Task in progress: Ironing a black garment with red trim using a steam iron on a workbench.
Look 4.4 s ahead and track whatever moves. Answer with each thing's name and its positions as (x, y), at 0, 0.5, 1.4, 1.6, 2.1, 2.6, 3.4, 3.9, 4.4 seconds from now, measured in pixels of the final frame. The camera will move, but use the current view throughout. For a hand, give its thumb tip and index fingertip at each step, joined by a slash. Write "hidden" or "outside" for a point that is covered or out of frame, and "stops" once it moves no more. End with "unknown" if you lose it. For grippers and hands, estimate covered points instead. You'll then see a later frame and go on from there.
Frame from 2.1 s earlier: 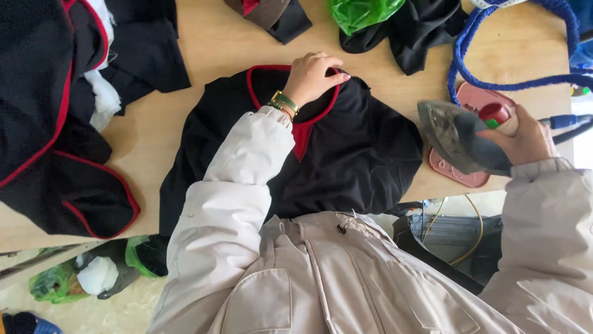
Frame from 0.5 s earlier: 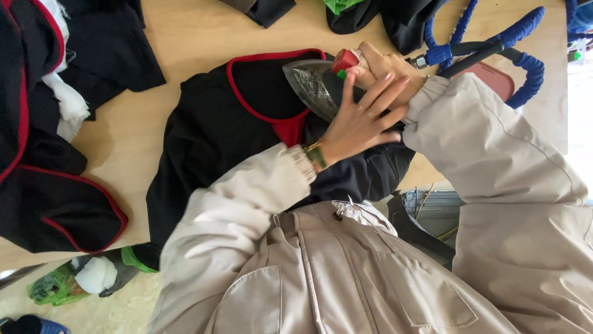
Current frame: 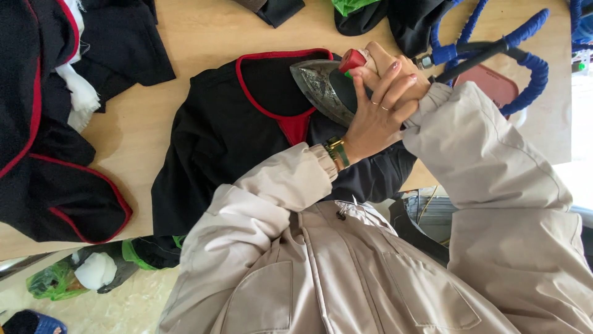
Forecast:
steam iron with red handle and blue hose: (335, 88) (350, 131) (340, 101) (337, 117) (348, 126) (355, 119) (359, 100) (362, 101) (359, 131)
black top with red neckline and red triangle: (269, 135) (291, 150) (283, 144) (283, 144) (283, 144) (283, 144) (290, 148) (289, 151) (284, 150)
left hand: (411, 121)/(411, 107) (339, 66)/(325, 62) (265, 143)/(247, 113) (248, 143)/(236, 109) (241, 134)/(227, 106) (336, 52)/(323, 49) (315, 58)/(313, 59) (312, 62)/(311, 62) (294, 58)/(293, 50)
right hand: (346, 98)/(367, 81) (351, 135)/(375, 114) (341, 99)/(363, 65) (344, 123)/(362, 94) (352, 126)/(378, 101) (354, 115)/(385, 95) (361, 82)/(393, 77) (365, 71)/(388, 77) (362, 131)/(385, 109)

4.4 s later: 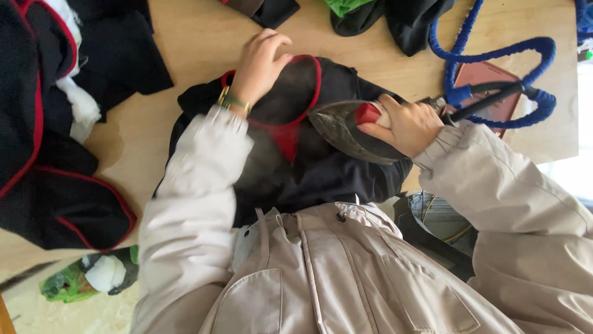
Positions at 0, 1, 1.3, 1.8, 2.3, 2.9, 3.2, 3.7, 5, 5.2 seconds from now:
steam iron with red handle and blue hose: (359, 130) (288, 149) (271, 141) (241, 113) (274, 155) (322, 184) (344, 174) (334, 131) (350, 108) (341, 95)
left hand: (291, 57)/(289, 49) (224, 83)/(218, 85) (234, 77)/(228, 80) (164, 74)/(167, 67) (206, 170)/(195, 144) (208, 171)/(195, 145) (255, 183)/(246, 163) (315, 55)/(300, 59) (303, 59)/(307, 55) (300, 58)/(304, 52)
right hand: (361, 129)/(385, 106) (285, 156)/(310, 123) (265, 140)/(293, 117) (223, 101)/(250, 73) (266, 156)/(291, 133) (323, 189)/(345, 169) (344, 169)/(366, 144) (331, 125)/(363, 112) (351, 80)/(383, 82) (340, 63)/(374, 67)

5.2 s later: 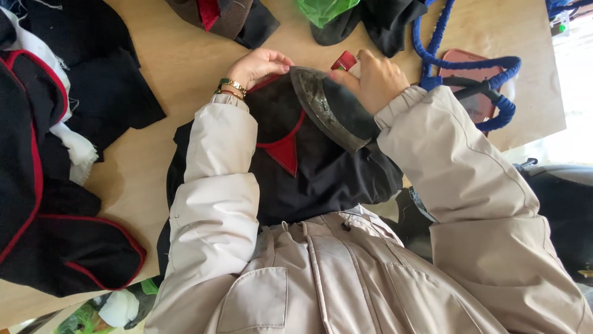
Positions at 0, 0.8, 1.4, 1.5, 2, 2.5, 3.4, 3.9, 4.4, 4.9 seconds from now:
steam iron with red handle and blue hose: (335, 104) (340, 152) (302, 184) (269, 180) (237, 185) (203, 171) (193, 164) (200, 172) (201, 175) (275, 210)
black top with red neckline and red triangle: (287, 162) (280, 156) (280, 156) (280, 156) (277, 166) (275, 166) (287, 157) stops
left hand: (289, 72)/(292, 65) (287, 67)/(287, 60) (187, 120)/(183, 108) (196, 112)/(193, 102) (225, 104)/(221, 112) (217, 97)/(209, 105) (162, 70)/(166, 65) (140, 211)/(137, 204) (178, 219)/(169, 215) (218, 195)/(203, 182)
right hand: (330, 74)/(363, 73) (336, 151)/(363, 129) (315, 169)/(327, 137) (286, 158)/(311, 139) (259, 168)/(286, 145) (228, 146)/(253, 134) (211, 138)/(238, 112) (219, 145)/(237, 123) (206, 153)/(219, 122) (292, 208)/(295, 179)

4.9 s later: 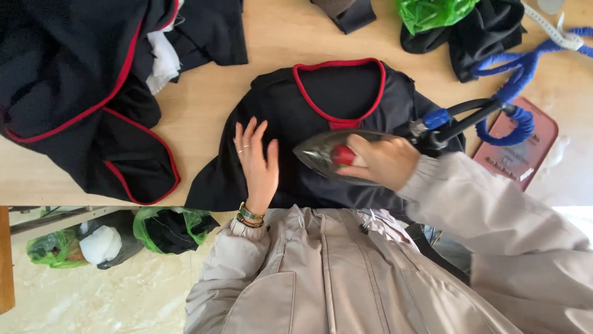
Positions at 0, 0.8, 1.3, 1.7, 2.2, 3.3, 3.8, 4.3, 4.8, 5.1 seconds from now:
steam iron with red handle and blue hose: (343, 158) (541, 156) (532, 153) (532, 153) (532, 153) (532, 153) (532, 153) (523, 152) (369, 123) (358, 125)
left hand: (276, 140)/(268, 123) (340, 164)/(339, 132) (348, 185)/(355, 169) (318, 171)/(303, 146) (304, 171)/(307, 164) (298, 123)/(280, 93) (346, 153)/(346, 119) (307, 140)/(286, 113) (303, 85)/(301, 58) (293, 72)/(291, 49)
right hand: (341, 174)/(355, 147) (551, 132)/(570, 140) (535, 121)/(562, 117) (408, 88)/(410, 78) (398, 97)/(403, 88) (426, 131)/(439, 110) (405, 117)/(424, 84) (525, 139)/(540, 130) (369, 127)/(394, 108) (358, 128)/(383, 104)

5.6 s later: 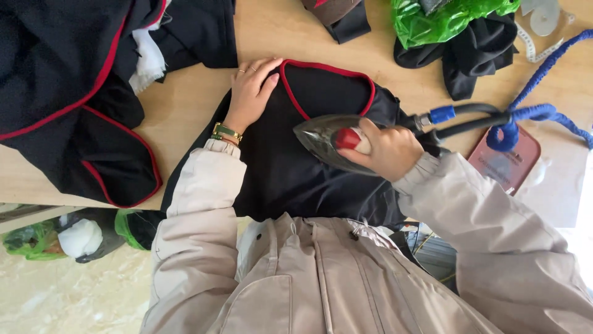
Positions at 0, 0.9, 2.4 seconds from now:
steam iron with red handle and blue hose: (340, 142) (376, 149) (364, 136)
black top with red neckline and red triangle: (296, 158) (312, 156) (316, 148)
left hand: (275, 75)/(282, 59) (376, 88)/(362, 88) (348, 81)/(360, 72)
right hand: (340, 152)/(366, 129) (374, 146)/(405, 142) (362, 139)/(392, 128)

